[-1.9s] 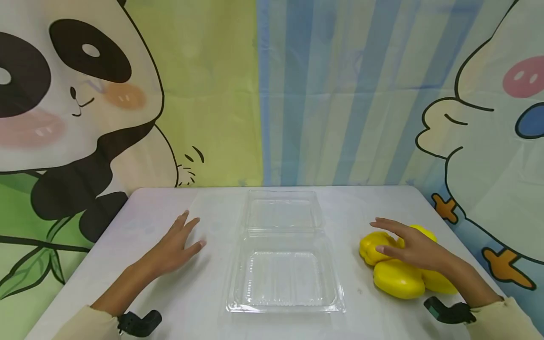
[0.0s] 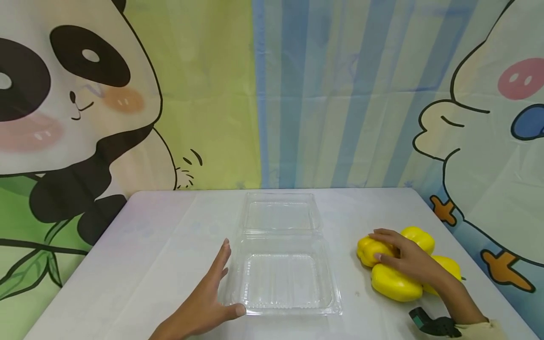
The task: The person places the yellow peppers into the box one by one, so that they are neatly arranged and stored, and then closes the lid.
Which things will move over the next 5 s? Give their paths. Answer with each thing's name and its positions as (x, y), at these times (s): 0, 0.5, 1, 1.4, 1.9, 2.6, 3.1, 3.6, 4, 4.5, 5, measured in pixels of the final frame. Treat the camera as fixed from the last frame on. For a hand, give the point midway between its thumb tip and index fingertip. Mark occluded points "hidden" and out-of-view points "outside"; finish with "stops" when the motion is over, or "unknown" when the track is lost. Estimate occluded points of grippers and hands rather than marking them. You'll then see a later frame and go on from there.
yellow bell pepper: (375, 251) (375, 251) (375, 251) (375, 251) (373, 250) (375, 248) (374, 245) (369, 241) (363, 241) (352, 247) (348, 246)
left hand: (234, 273) (242, 285) (243, 284) stops
right hand: (370, 246) (371, 245) (370, 244) (370, 244) (369, 245) (371, 244) (373, 241) (369, 238) (362, 239) (351, 246) (347, 246)

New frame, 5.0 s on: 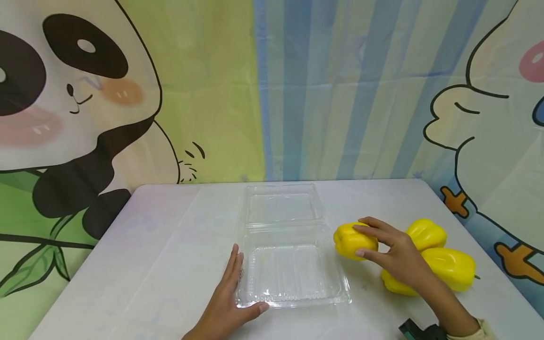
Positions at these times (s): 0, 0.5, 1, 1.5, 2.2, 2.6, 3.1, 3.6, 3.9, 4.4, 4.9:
yellow bell pepper: (355, 242) (345, 244) (330, 251) (314, 258) (288, 272) (278, 277) (270, 280) (269, 283) (269, 284) (266, 283) (264, 284)
right hand: (355, 241) (344, 244) (329, 251) (312, 258) (285, 270) (273, 274) (265, 276) stops

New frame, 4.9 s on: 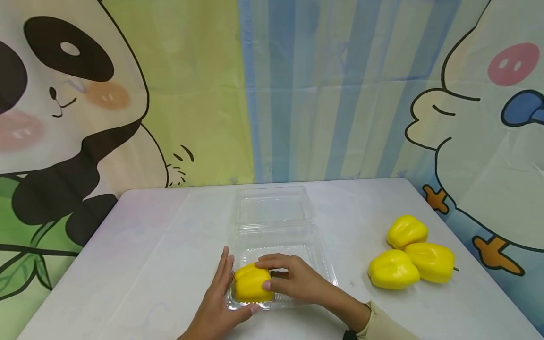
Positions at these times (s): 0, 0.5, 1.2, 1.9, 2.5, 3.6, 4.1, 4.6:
right hand: (256, 277) (256, 278) (254, 280) (257, 273) (264, 261) (316, 270) (337, 269) (367, 268)

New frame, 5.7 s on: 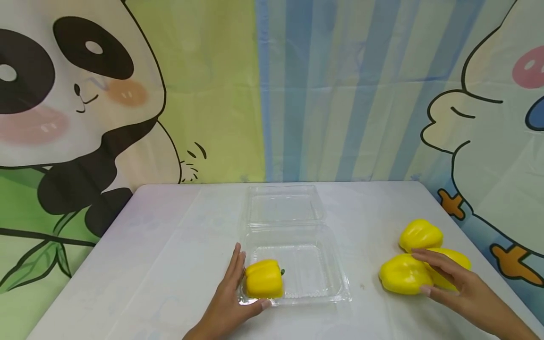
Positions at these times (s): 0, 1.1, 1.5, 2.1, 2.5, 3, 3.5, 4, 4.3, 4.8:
yellow bell pepper: (405, 274) (402, 275) (400, 275) (395, 276) (389, 268) (375, 256) (358, 256) (353, 254) (349, 255) (336, 254)
right hand: (412, 273) (401, 276) (399, 276) (398, 275) (393, 266) (381, 257) (365, 256) (362, 253) (357, 252) (343, 253)

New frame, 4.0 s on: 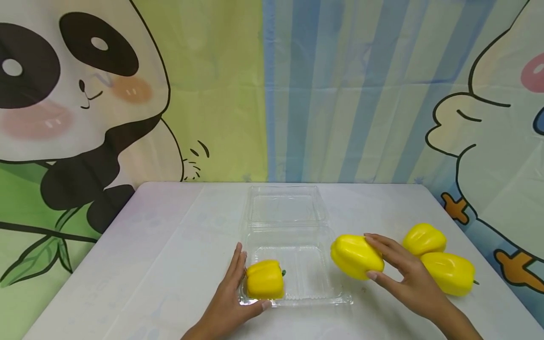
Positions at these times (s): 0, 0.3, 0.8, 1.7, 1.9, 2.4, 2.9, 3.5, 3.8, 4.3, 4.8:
yellow bell pepper: (357, 257) (352, 257) (338, 256) (322, 268) (320, 268) (314, 272) (310, 280) stops
right hand: (365, 255) (359, 254) (346, 255) (327, 267) (323, 268) (316, 273) (313, 281) stops

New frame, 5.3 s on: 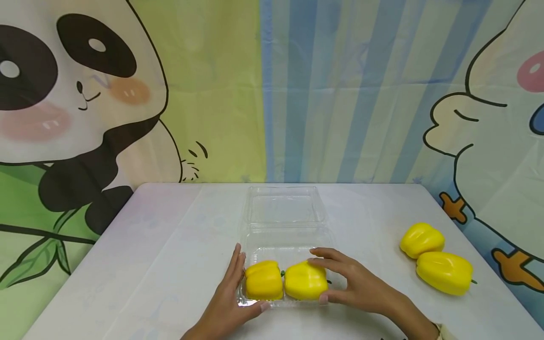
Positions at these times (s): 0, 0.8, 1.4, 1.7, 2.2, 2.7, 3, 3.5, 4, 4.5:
right hand: (312, 281) (320, 270) (343, 266) (355, 265) (381, 263) (403, 263) (417, 262) (449, 262) (459, 264) (454, 269)

